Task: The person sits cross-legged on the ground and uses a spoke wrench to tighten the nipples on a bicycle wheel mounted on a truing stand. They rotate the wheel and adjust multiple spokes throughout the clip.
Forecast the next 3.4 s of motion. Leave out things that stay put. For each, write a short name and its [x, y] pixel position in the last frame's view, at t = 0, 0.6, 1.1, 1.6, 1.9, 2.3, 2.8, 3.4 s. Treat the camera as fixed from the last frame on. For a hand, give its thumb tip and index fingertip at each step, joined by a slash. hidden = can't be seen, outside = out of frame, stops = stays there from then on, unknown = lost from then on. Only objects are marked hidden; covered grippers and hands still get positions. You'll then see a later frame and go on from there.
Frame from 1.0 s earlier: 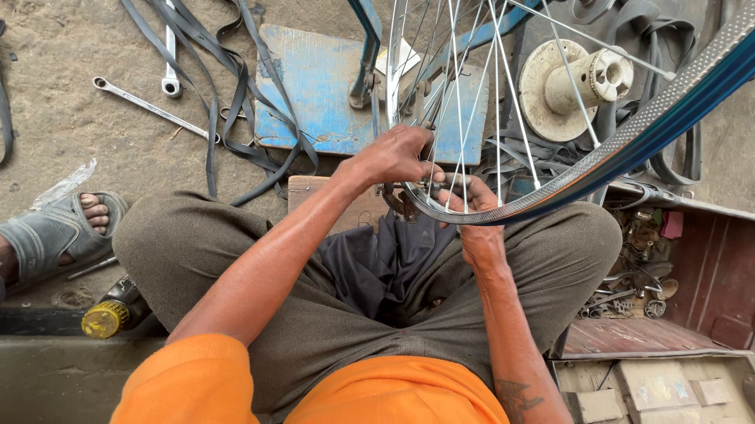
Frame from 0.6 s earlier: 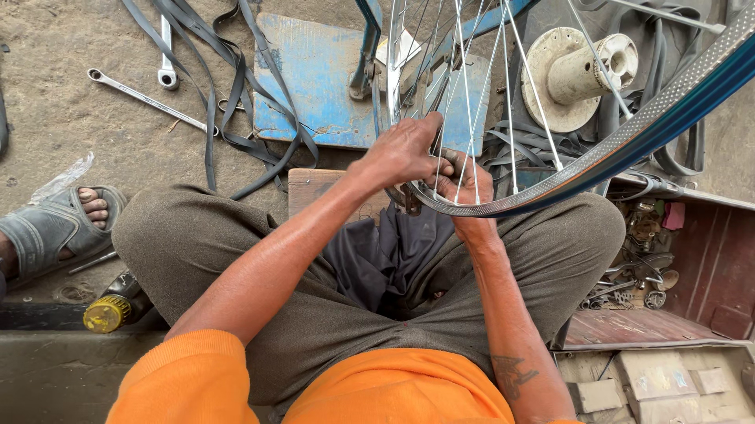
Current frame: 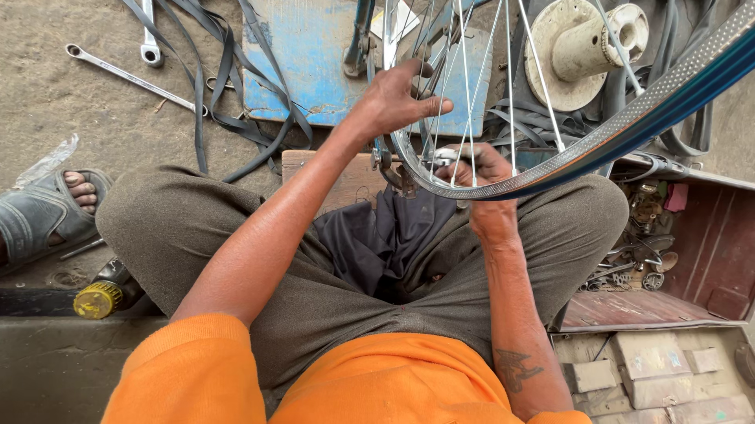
bicycle wheel with blue and chrome rim: [528, 77] [520, 88] [508, 87] [510, 88] [514, 86] [514, 86] [514, 86] [558, 34]
small metal spoke wrench: [446, 157] [494, 178] [600, 216] [452, 236] [406, 242] [435, 208] [472, 164] [520, 108]
left hand: [452, 109]/[428, 71] [425, 69]/[409, 45] [396, 46]/[407, 49] [357, 35]/[373, 47] [355, 32]/[372, 46] [355, 34]/[373, 49] [448, 25]/[449, 28] [552, 86]/[519, 7]
right hand: [454, 162]/[453, 152] [505, 183]/[497, 173] [633, 169]/[609, 183] [455, 202]/[457, 185] [406, 248]/[408, 232] [413, 241]/[416, 225] [508, 118]/[503, 130] [508, 86]/[506, 81]

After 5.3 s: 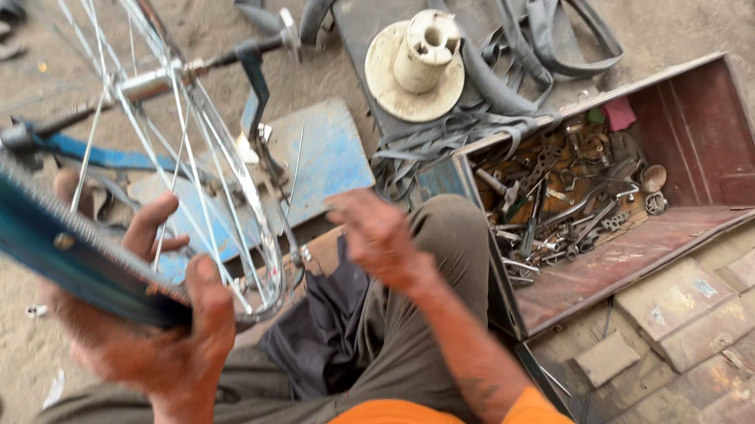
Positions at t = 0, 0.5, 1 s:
right hand: [345, 210]/[336, 196] [490, 88]/[490, 86] [477, 85]/[485, 80]

